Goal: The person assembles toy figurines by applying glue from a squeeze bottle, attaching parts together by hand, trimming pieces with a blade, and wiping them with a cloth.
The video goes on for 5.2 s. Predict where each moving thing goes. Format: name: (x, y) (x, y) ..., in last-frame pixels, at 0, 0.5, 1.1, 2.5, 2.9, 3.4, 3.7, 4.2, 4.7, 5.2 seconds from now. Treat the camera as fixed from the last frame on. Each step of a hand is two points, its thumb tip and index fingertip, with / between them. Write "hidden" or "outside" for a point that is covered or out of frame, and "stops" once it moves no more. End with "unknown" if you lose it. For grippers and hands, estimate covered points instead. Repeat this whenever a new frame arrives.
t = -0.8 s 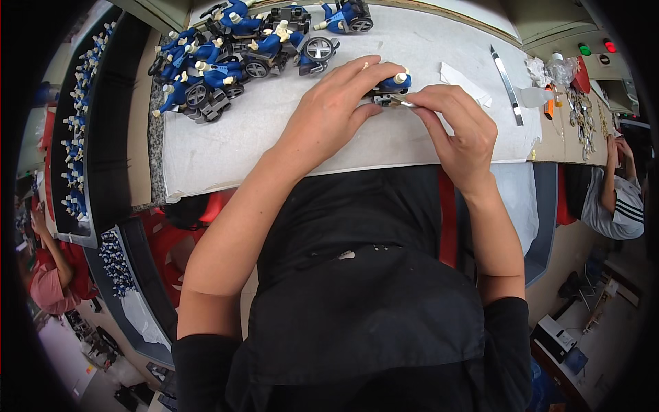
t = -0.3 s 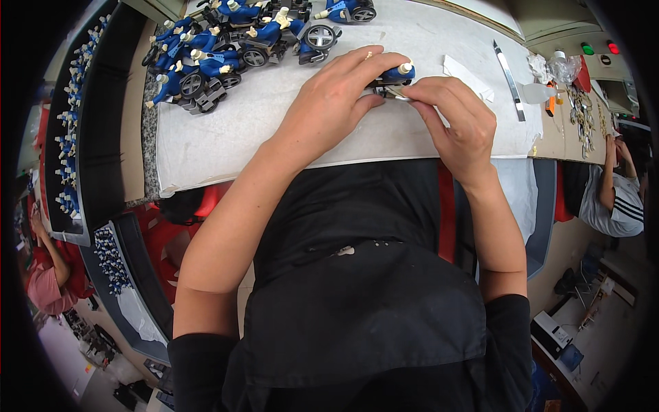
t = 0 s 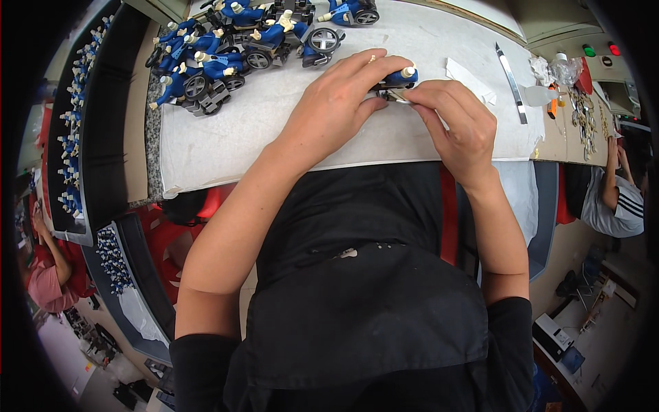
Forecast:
blue toy figurine in a wheelchair: (394, 82) (395, 82) (393, 81) (420, 140) (416, 146) (417, 170) (418, 165) (417, 130) (375, 111) (358, 102)
white wiping cloth: (471, 80) (471, 80) (471, 80) (471, 80) (471, 80) (471, 80) (471, 80) (471, 80) (462, 79) (373, 133)
small tan toy part: (398, 97) (397, 93) (394, 93) (417, 159) (412, 167) (414, 183) (420, 177) (413, 144) (379, 125) (365, 110)
left hand: (382, 100)/(406, 65) (383, 101)/(404, 66) (388, 100)/(401, 69) (429, 138)/(411, 86) (426, 145)/(404, 89) (409, 234)/(437, 111) (417, 226)/(442, 122) (421, 202)/(409, 85) (389, 155)/(373, 72) (368, 141)/(346, 66)
right hand: (415, 103)/(416, 94) (414, 100)/(414, 93) (411, 97)/(414, 90) (402, 161)/(434, 106) (395, 164)/(430, 113) (387, 200)/(432, 131) (388, 199)/(431, 128) (385, 165)/(436, 96) (474, 102)/(471, 82) (399, 161)/(388, 133)

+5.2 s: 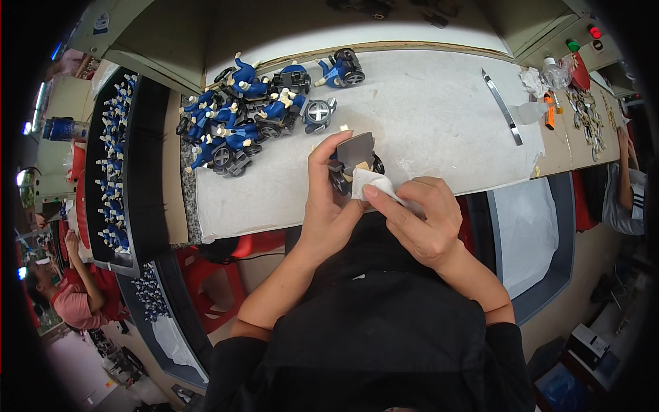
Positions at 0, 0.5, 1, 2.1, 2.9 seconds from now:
blue toy figurine in a wheelchair: (355, 162) (366, 167) (373, 180) (386, 195) (387, 252)
white wiping cloth: (372, 185) (470, 108) stops
small tan toy part: (361, 168) (370, 181) (377, 193) hidden hidden
left hand: (368, 193)/(340, 133) (383, 205)/(343, 126) (388, 224)/(373, 137) (388, 234)/(400, 164) (382, 284)/(412, 241)
right hand: (395, 208)/(376, 189) (443, 178)/(460, 115) (378, 208)/(383, 147) (410, 220)/(411, 175) (401, 262)/(389, 245)

